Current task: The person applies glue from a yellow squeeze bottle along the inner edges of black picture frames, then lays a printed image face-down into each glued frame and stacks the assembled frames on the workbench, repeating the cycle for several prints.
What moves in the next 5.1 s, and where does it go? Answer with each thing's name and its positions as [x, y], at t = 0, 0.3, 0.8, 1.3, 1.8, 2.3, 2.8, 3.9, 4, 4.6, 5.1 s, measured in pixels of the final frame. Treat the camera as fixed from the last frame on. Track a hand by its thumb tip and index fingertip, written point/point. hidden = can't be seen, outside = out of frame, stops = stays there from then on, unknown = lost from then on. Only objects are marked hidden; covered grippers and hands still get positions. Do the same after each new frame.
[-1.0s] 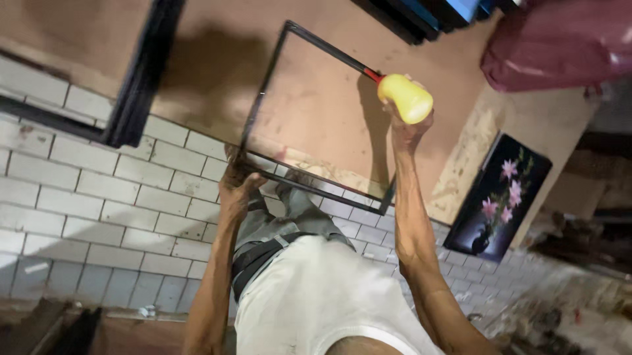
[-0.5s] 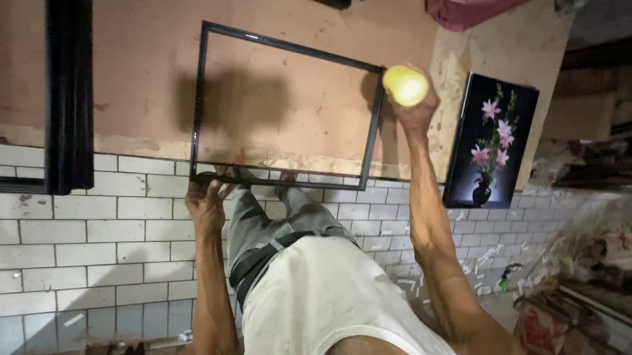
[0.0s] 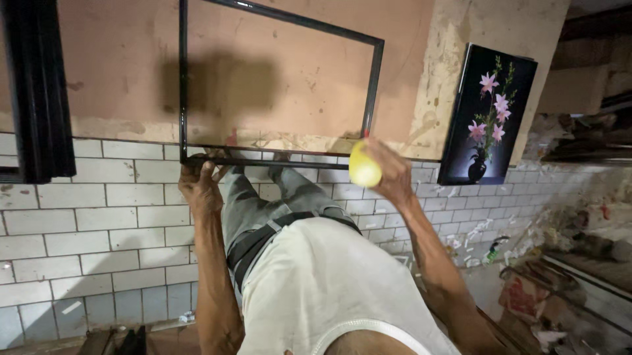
yellow glue bottle with red nozzle: [364, 164] [366, 191] [228, 122] [300, 135] [407, 117] [420, 59] stops
left hand: [211, 155]/[201, 146] [211, 157]/[203, 148] [173, 156]/[201, 136] [149, 167]/[192, 139] [149, 166]/[188, 143] [260, 172]/[265, 169] [442, 177]/[447, 164] [454, 191]/[470, 152] [453, 191]/[469, 152] [448, 192]/[466, 153] [451, 189]/[471, 156]
right hand: [363, 165]/[366, 148] [363, 193]/[365, 174] [234, 139]/[225, 107] [295, 146]/[298, 125] [407, 116]/[401, 108] [422, 55]/[407, 36] [471, 70]/[490, 50] [532, 46]/[537, 50] [530, 50]/[537, 57] [540, 46]/[544, 53] [559, 51]/[567, 35]

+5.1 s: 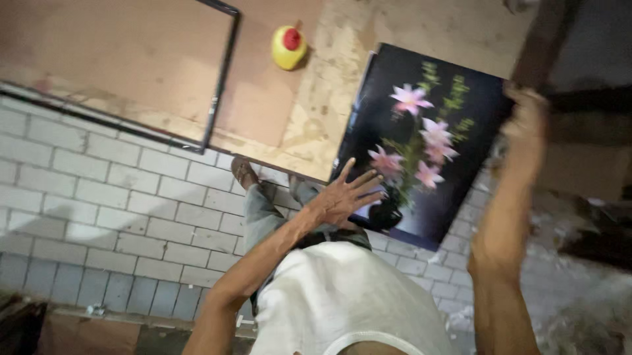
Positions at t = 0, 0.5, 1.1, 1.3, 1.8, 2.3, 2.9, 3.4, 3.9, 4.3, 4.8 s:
black rectangular picture frame: [114, 54] [114, 54] [114, 54] [114, 54] [114, 54] [120, 52] [145, 51] [118, 6] outside outside outside
print of pink flowers in a vase: [420, 144] [382, 110] [96, 76] [117, 61] [135, 58] [136, 59] [163, 58] [139, 16] outside outside outside
left hand: [356, 227]/[382, 191] [241, 163]/[249, 142] outside [1, 41]/outside [34, 29]/outside [52, 34]/outside [30, 79]/[45, 88] outside outside outside outside

